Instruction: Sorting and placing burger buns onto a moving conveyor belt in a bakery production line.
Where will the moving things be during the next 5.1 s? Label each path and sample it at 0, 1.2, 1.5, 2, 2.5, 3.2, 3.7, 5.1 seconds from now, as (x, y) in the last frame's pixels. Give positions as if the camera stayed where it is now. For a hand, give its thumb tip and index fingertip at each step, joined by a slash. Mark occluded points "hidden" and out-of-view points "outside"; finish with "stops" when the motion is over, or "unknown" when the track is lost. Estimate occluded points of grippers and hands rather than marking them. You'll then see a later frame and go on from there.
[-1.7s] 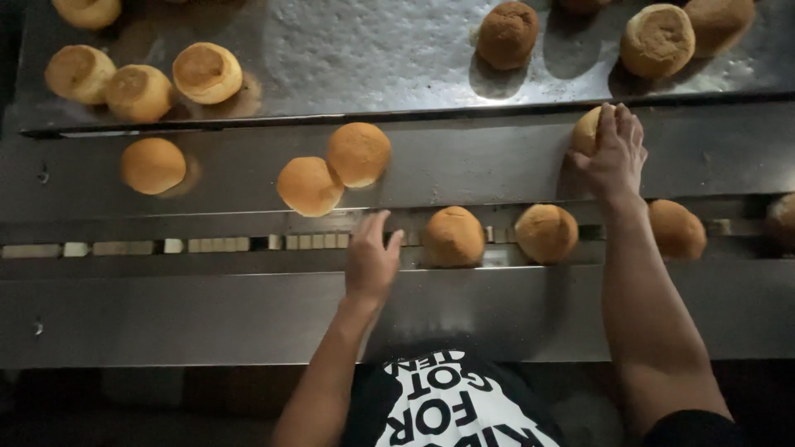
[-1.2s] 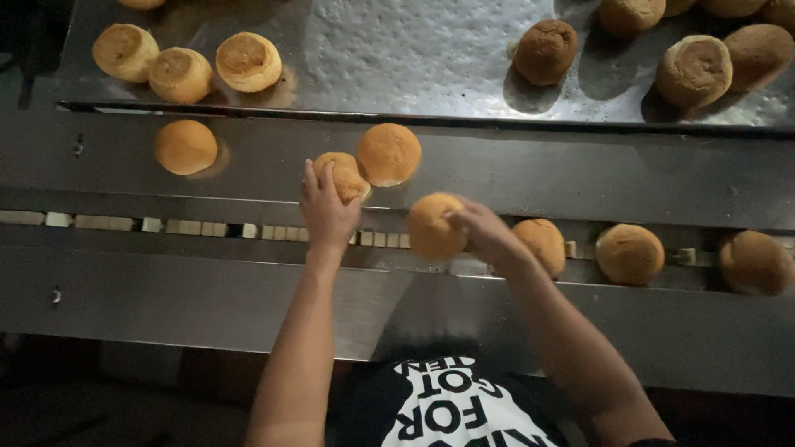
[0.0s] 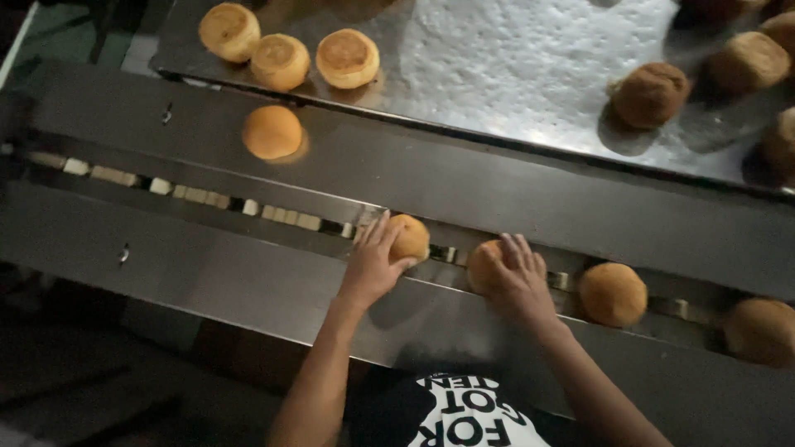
golden burger bun: (404, 238) (603, 288) (603, 288) (603, 288) (603, 288) (603, 288) (603, 288) hidden
golden burger bun: (497, 267) (682, 310) (682, 310) (682, 310) (682, 310) (682, 310) hidden hidden
golden burger bun: (272, 132) (272, 132) (272, 132) (272, 132) (350, 225) (446, 274) stops
golden burger bun: (280, 61) (310, 139) (353, 180) (445, 253) (432, 239) (547, 295) stops
golden burger bun: (347, 58) (397, 157) (461, 254) (526, 269) (690, 316) (690, 316) (690, 316) hidden
dark brown burger bun: (651, 94) (651, 94) (651, 94) (651, 94) (651, 94) (651, 94) (651, 94) (453, 250)
pale burger bun: (783, 143) (783, 143) (783, 143) (783, 143) (783, 143) (783, 143) (782, 139) (546, 278)
golden burger bun: outside outside outside outside outside outside outside (619, 162)
left hand: (410, 257)/(401, 221) (295, 163)/(292, 142) (334, 204)/(331, 179) (421, 263)/(438, 248) (345, 244)/(324, 230) (418, 239)/(410, 238) (589, 150)/(598, 111) (444, 281)/(443, 247)
right hand: (478, 291)/(481, 249) (383, 145)/(384, 128) (465, 241)/(464, 237) (519, 262)/(525, 239) (431, 267)/(425, 234) (621, 230)/(631, 214) outside (520, 309)/(518, 289)

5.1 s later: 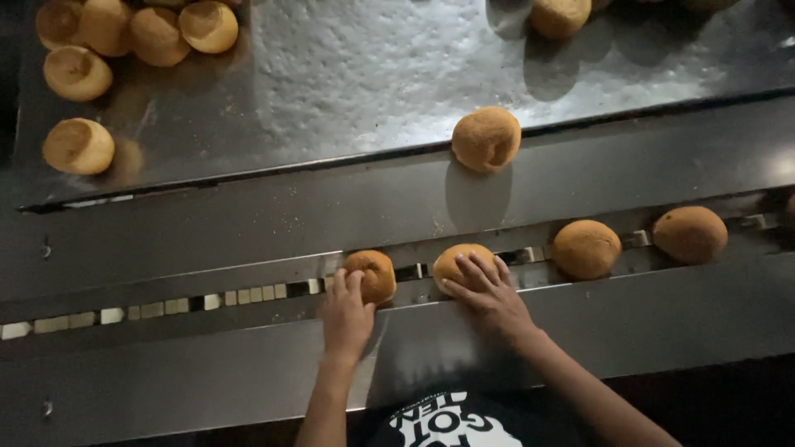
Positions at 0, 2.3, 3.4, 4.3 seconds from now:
dark brown burger bun: (369, 276) hidden (749, 225) (749, 225)
pale burger bun: (463, 268) hidden outside hidden
golden burger bun: (106, 25) hidden (406, 308) (504, 278)
brown burger bun: (159, 36) (159, 36) (159, 36) (546, 253)
golden burger bun: hidden hidden (556, 250) (671, 237)
right hand: (456, 304)/(445, 287) (275, 38)/(270, 14) (565, 246)/(567, 222) (538, 268)/(542, 232)

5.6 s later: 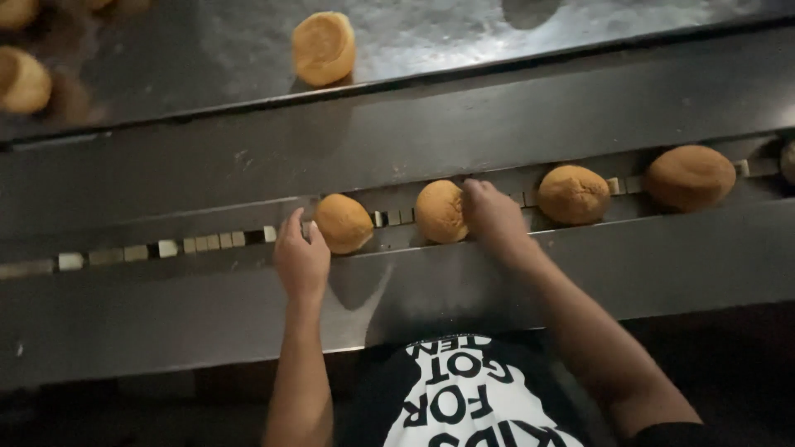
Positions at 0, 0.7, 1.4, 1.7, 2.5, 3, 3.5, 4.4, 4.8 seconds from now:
golden burger bun: (323, 48) (322, 54) (281, 268) (343, 240) stops
golden burger bun: (443, 211) (671, 150) (671, 150) (671, 150) (671, 150) (671, 150) (671, 150) hidden hidden
golden burger bun: (342, 223) (581, 145) (581, 145) (581, 145) (581, 145) (581, 145) (581, 145) (581, 145) hidden
golden burger bun: hidden outside (471, 63) (443, 203) outside stops
golden burger bun: hidden hidden hidden hidden outside outside (482, 55) (433, 160) (433, 160)
pale-sided burger bun: hidden hidden hidden hidden outside outside (477, 74) (455, 145) (509, 194)
pale-sided burger bun: hidden hidden hidden hidden outside outside (532, 85) (511, 115) (576, 133)
golden burger bun: hidden hidden hidden hidden outside outside outside (674, 148) outside
golden burger bun: hidden hidden hidden hidden outside outside (460, 8) (365, 122) (365, 122)
left hand: (311, 225)/(299, 210) (348, 82)/(332, 53) (264, 278)/(264, 276) (295, 240)/(275, 231) outside outside (483, 78)/(463, 60) (451, 165)/(442, 165) (500, 210)/(496, 207)
right hand: (464, 206)/(462, 193) (564, 8)/outside (466, 100)/(463, 75) (440, 203)/(437, 185) outside outside (550, 15)/outside (532, 205)/(528, 172) (549, 172)/(572, 114)

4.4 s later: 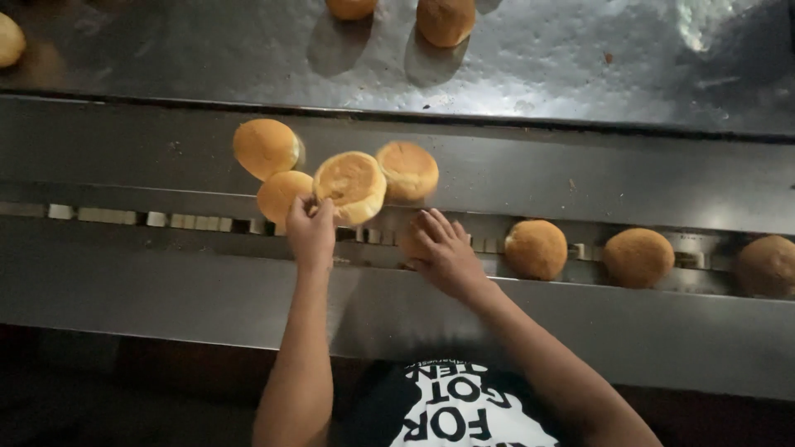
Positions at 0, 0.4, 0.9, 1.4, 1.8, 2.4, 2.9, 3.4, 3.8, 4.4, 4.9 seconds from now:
brown burger bun: (352, 6) (352, 6) (352, 6) (352, 6) (352, 6) (352, 6) (352, 6) (352, 6) outside (228, 208) (223, 233)
golden burger bun: (286, 197) (286, 197) (286, 197) (284, 195) (296, 192) (469, 238) (642, 170) (642, 170) (642, 170) hidden hidden
pale-sided burger bun: (349, 187) (388, 246) (257, 269) (241, 233) (526, 208) stops
pale-sided burger bun: (406, 171) (435, 202) (410, 246) (403, 270) (403, 270) (403, 270) (403, 270) (403, 270) hidden hidden hidden
golden burger bun: (422, 238) (507, 284) (507, 284) (507, 284) (507, 284) (507, 284) hidden hidden hidden hidden hidden
golden burger bun: (266, 148) (266, 148) (266, 148) (266, 148) (273, 166) (276, 174) (336, 229) (394, 220) stops
dark brown burger bun: (445, 19) (445, 19) (445, 19) (445, 19) (445, 19) (445, 19) (445, 19) (437, 26) (454, 118) (344, 205) (315, 233)
left hand: (330, 206)/(325, 204) (367, 259)/(368, 255) (244, 281)/(238, 279) (296, 243)/(297, 241) (296, 201)/(252, 160) (299, 194)/(257, 167) (326, 232)/(315, 220) (362, 83)/(343, 46) (366, 39)/outside (208, 232)/(217, 222) (215, 259)/(214, 255)
right hand: (413, 260)/(412, 228) (428, 232)/(444, 184) (408, 255)/(423, 216) (315, 228)/(306, 190) (313, 213)/(302, 175) (481, 269)/(465, 236) (474, 135)/(478, 97) (427, 56)/(436, 4) (451, 168)/(453, 116) (383, 259)/(369, 203) (354, 265)/(331, 226)

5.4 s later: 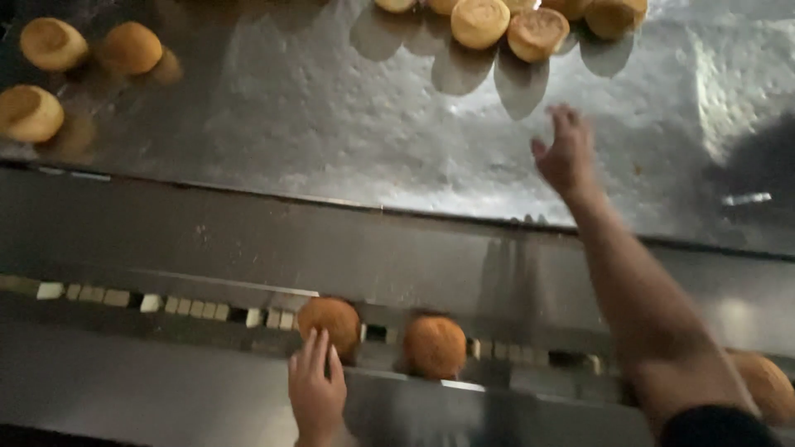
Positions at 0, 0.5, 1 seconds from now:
brown burger bun: (328, 327) (384, 345) (384, 345)
golden burger bun: (538, 34) (516, 62) (335, 288)
left hand: (333, 350)/(325, 334) (347, 392)/(347, 374) (272, 424)/(272, 401)
right hand: (535, 144)/(547, 111) (514, 97)/(520, 76) (368, 298)/(362, 295)

